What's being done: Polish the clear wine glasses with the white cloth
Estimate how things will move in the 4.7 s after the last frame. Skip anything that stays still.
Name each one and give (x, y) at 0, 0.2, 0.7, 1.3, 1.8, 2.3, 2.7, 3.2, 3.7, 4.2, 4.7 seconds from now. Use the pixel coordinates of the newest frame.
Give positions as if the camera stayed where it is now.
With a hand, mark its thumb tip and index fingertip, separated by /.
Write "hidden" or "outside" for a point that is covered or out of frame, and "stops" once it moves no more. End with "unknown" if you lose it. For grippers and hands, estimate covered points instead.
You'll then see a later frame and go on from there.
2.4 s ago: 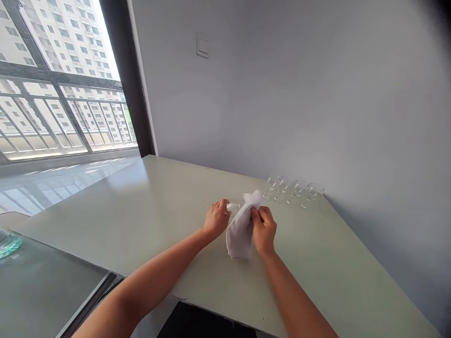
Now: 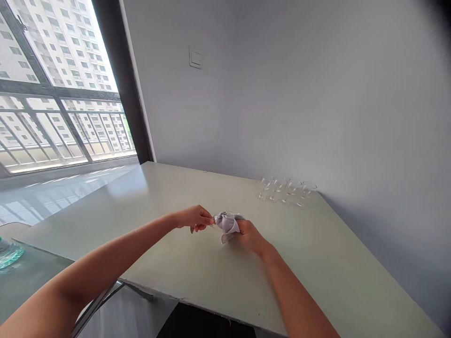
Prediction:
white cloth: (235, 220) (239, 214) (232, 211) (239, 206) (231, 229) (237, 216) (224, 217) (216, 241) (220, 242) stops
clear wine glass: (217, 221) (219, 210) (227, 218) (241, 200) (232, 203) (213, 201) (213, 203) (202, 191) (214, 198) (249, 188) (252, 186)
left hand: (215, 223)/(212, 228) (214, 214)/(212, 218) (218, 224)/(218, 226) (229, 212)/(233, 200) (236, 206)/(237, 200) (222, 201)/(220, 201) (220, 199)/(221, 208) (211, 192)/(205, 187) (223, 202)/(215, 192) (229, 217)/(227, 207) (228, 219)/(228, 209)

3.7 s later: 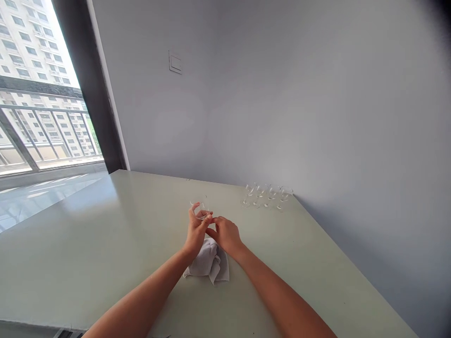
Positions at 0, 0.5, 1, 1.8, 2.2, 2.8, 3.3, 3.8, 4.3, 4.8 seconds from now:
white cloth: (208, 262) (208, 262) (208, 262) (224, 240) (227, 272) (211, 221) (104, 209) (94, 245) (213, 266) (324, 253)
clear wine glass: (201, 212) (235, 196) stops
left hand: (211, 215)/(201, 205) (216, 230)/(214, 219) (215, 231)/(215, 220) (203, 216)/(202, 207) (223, 246)/(224, 237) (224, 226)/(220, 211) (120, 204)/(113, 200) (114, 239)/(110, 228) (197, 235)/(199, 228) (190, 230)/(190, 228)
right hand: (206, 227)/(209, 226) (231, 204)/(230, 207) (234, 199)/(234, 201) (228, 232)/(229, 233) (234, 245)/(235, 251) (240, 235)/(240, 242) (238, 237)/(240, 245) (236, 235)/(236, 241) (200, 271)/(200, 258) (321, 250)/(315, 248)

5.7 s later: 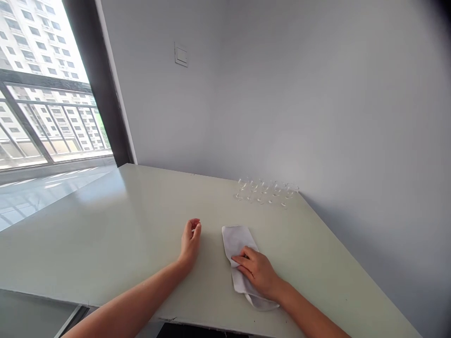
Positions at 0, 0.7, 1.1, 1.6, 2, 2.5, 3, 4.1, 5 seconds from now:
clear wine glass: (241, 189) (241, 189) (240, 189) (175, 178) (157, 181) stops
clear wine glass: (252, 191) (252, 191) (252, 191) (252, 191) (252, 191) (252, 191) (245, 189) (151, 188) (148, 189)
clear wine glass: (263, 192) (263, 192) (263, 192) (263, 192) (263, 192) (263, 192) (263, 192) (263, 192) (239, 189)
left hand: (199, 224)/(200, 223) (233, 200)/(230, 192) (240, 192)/(239, 190) (177, 184)/(177, 183) (160, 182)/(158, 182) (233, 198)/(230, 192) (245, 196)/(246, 194) (158, 193)/(156, 191) (207, 204)/(207, 199)
right hand: (241, 266)/(234, 260) (236, 226)/(237, 231) (237, 225)/(238, 229) (236, 227)/(240, 234) (236, 227)/(240, 234) (237, 225)/(238, 230) (239, 225)/(239, 229) (251, 212)/(250, 210) (232, 197)/(234, 198)

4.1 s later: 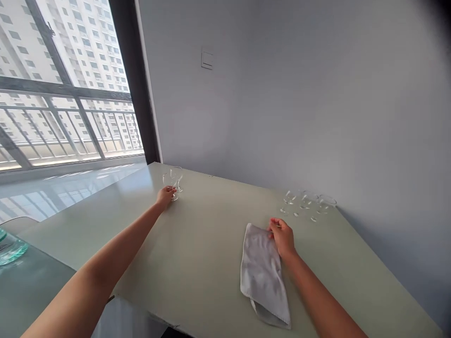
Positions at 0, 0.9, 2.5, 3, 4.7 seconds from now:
clear wine glass: (289, 202) (259, 195) (161, 193) stops
clear wine glass: (303, 204) (303, 204) hidden (239, 199) (149, 203)
left hand: (177, 191)/(176, 189) (222, 207)/(222, 202) (167, 200)/(169, 197) (189, 211)/(191, 206) (132, 218)/(129, 209)
right hand: (271, 223)/(271, 221) (251, 203)/(253, 204) unknown

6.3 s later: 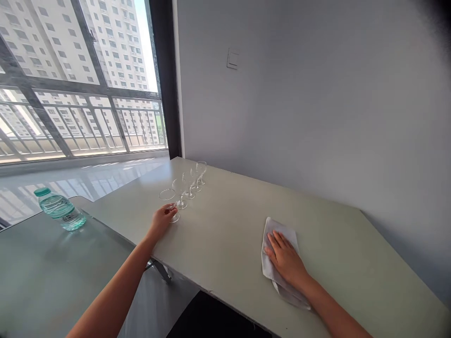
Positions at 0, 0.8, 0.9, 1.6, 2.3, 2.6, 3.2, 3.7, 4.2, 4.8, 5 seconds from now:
white cloth: (282, 258) (254, 199) (270, 198) (399, 323) (241, 247) (257, 223) (287, 262) (275, 246) (277, 212) (252, 219) (252, 224)
clear wine glass: (170, 202) (171, 202) (171, 202) (171, 202) (171, 202) (171, 202) (172, 201) (235, 198) (249, 202) (243, 206) (246, 208)
left hand: (177, 209)/(176, 205) (222, 244)/(217, 238) (222, 244)/(217, 238) (218, 246)/(215, 239) (218, 245)/(217, 239) (200, 237)/(194, 229) (184, 208)/(177, 203) (240, 208)/(234, 201) (248, 210)/(246, 201) (242, 210)/(243, 201) (243, 216)/(250, 206)
right hand: (267, 248)/(269, 235) (245, 199)/(243, 193) (262, 197)/(260, 192) (372, 309)/(370, 286) (233, 257)/(227, 236) (248, 224)/(246, 213) (268, 252)/(271, 238) (282, 226)/(284, 237) (289, 208)/(280, 201) (250, 224)/(245, 210) (248, 225)/(247, 215)

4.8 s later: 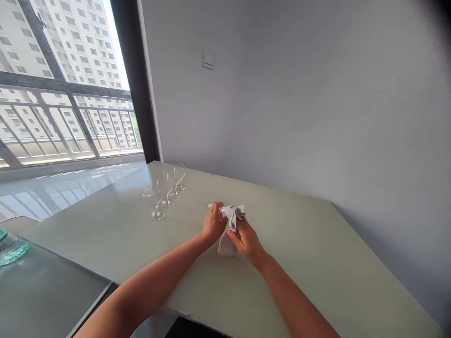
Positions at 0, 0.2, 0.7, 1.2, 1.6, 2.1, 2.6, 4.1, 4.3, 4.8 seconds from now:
white cloth: (231, 228) (232, 232) (244, 239) (252, 239) (243, 236) (245, 238) (242, 237) (249, 218) (252, 229) (251, 227)
clear wine glass: (224, 211) (226, 214) (237, 217) (237, 229) (236, 221) (241, 221) (238, 225) (240, 224) (244, 227) (247, 219)
left hand: (223, 216)/(224, 206) (225, 222)/(231, 210) (231, 216)/(238, 212) (236, 232)/(232, 244) (235, 225)/(234, 216) (236, 226)/(239, 216) (233, 229)/(231, 233) (236, 230)/(229, 230) (239, 233)/(237, 227) (238, 226)/(241, 214)
right hand: (231, 231)/(225, 216) (229, 233)/(228, 222) (248, 218)/(243, 218) (253, 239)/(254, 241) (243, 228)/(240, 224) (250, 221)/(246, 222) (243, 231)/(241, 227) (242, 227)/(236, 219) (249, 220)/(243, 222) (267, 212)/(251, 212)

